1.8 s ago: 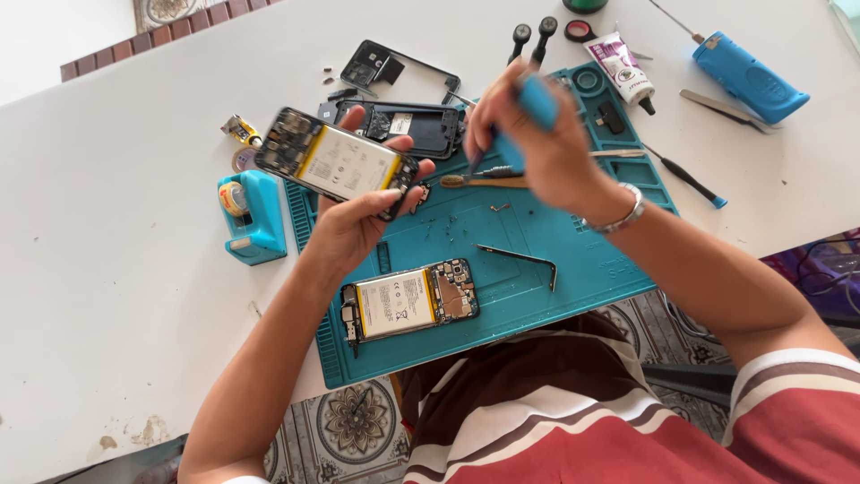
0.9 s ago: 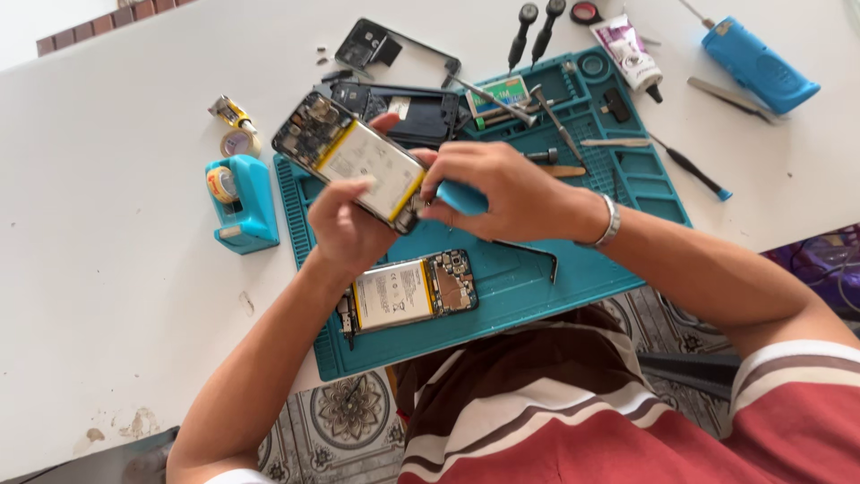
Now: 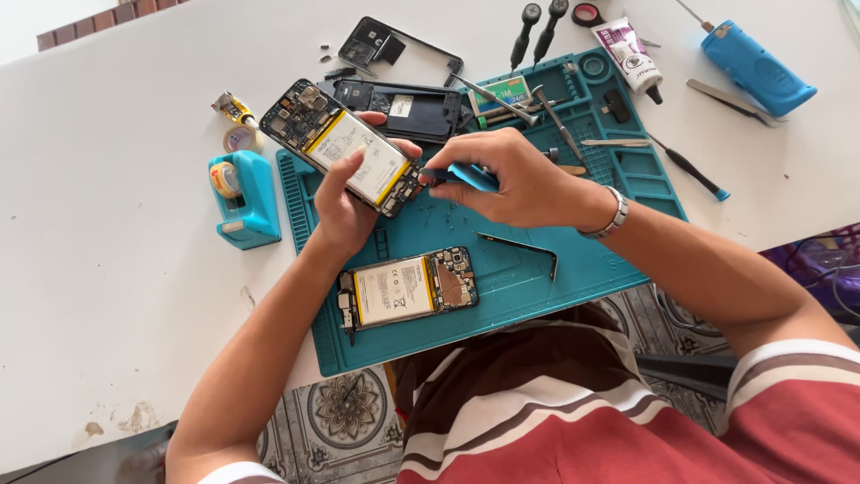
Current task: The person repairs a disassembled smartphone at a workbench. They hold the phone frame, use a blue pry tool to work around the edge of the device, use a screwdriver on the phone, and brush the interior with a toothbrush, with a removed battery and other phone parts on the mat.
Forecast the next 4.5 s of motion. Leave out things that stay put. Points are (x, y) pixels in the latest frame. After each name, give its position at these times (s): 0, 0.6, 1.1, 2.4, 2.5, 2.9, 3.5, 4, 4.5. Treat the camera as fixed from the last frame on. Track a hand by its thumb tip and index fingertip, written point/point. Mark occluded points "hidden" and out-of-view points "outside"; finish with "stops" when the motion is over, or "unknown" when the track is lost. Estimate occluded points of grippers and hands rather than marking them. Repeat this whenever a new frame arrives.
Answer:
opened smartphone with white and yellow battery: (344, 147) (369, 165) (368, 163) (364, 158) stops
blue pry tool: (470, 176) (474, 218) (474, 218) (482, 190) (479, 192) (483, 187) (478, 186) (474, 196) (471, 208)
left hand: (356, 157)/(377, 118) (390, 202)/(404, 134) (386, 183)/(402, 134) (364, 152)/(396, 132) (365, 153)/(395, 131) (366, 148)/(396, 130) (368, 148)/(398, 132) (370, 151)/(399, 129) (358, 147)/(391, 129)
right hand: (437, 200)/(424, 178) (435, 235)/(439, 212) (444, 225)/(432, 211) (476, 208)/(475, 188) (472, 212)/(474, 193) (470, 209)/(464, 191) (485, 202)/(463, 186) (498, 203)/(458, 192) (476, 221)/(452, 209)

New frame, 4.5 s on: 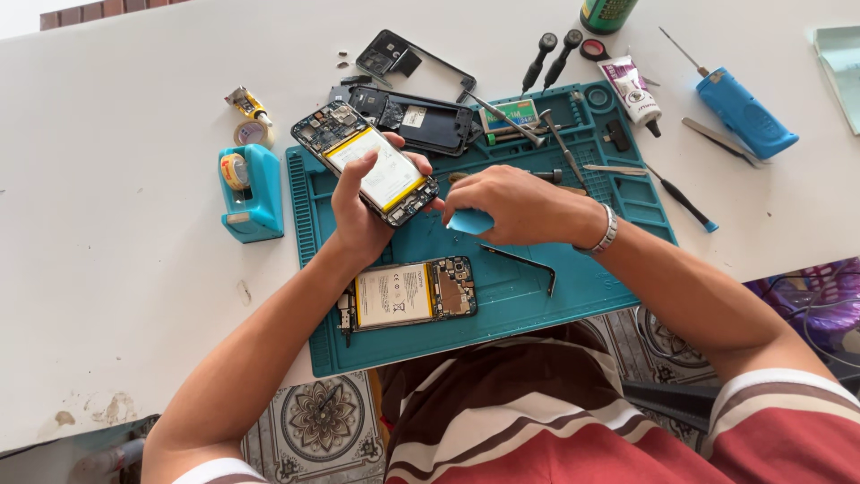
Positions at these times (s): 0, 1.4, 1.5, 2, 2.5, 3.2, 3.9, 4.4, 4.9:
opened smartphone with white and yellow battery: (365, 161) (366, 163) (367, 163) (369, 163) (370, 163) (384, 168) stops
blue pry tool: (470, 222) (486, 196) (489, 198) (488, 194) (483, 186) (470, 227) (467, 234) stops
left hand: (365, 152)/(399, 138) (371, 154)/(402, 141) (371, 154)/(402, 140) (373, 154)/(403, 141) (375, 155)/(404, 141) (411, 174)/(430, 151) stops
right hand: (474, 235)/(452, 221) (507, 207)/(472, 190) (512, 207)/(473, 191) (487, 213)/(483, 188) (476, 201)/(473, 181) (440, 233)/(427, 222) (441, 239)/(429, 227) (449, 249)/(428, 226) (445, 243)/(430, 231)

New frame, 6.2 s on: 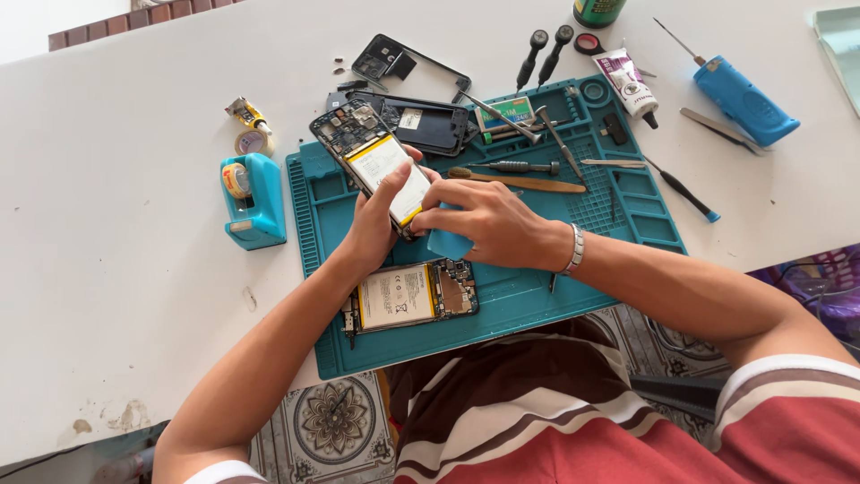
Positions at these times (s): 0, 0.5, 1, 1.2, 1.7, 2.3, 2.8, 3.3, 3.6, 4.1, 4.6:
opened smartphone with white and yellow battery: (376, 168) (372, 170) (368, 167) (362, 168) (375, 170) (368, 166) (357, 170) (357, 169) stops
left hand: (403, 167)/(417, 154) (393, 163)/(408, 150) (379, 156)/(401, 150) (359, 152)/(393, 150) (377, 152)/(410, 156) (369, 149)/(403, 152) (357, 151)/(382, 151) (365, 159)/(388, 152) (370, 160)/(392, 152) stops
right hand: (453, 252)/(419, 229) (437, 243)/(422, 226) (428, 260)/(407, 230) (439, 267)/(400, 227) (434, 248)/(413, 223) (442, 257)/(402, 226) (430, 252)/(392, 210) (433, 263)/(390, 220) (434, 269)/(388, 216) (433, 260)/(396, 217) (430, 258)/(391, 220)

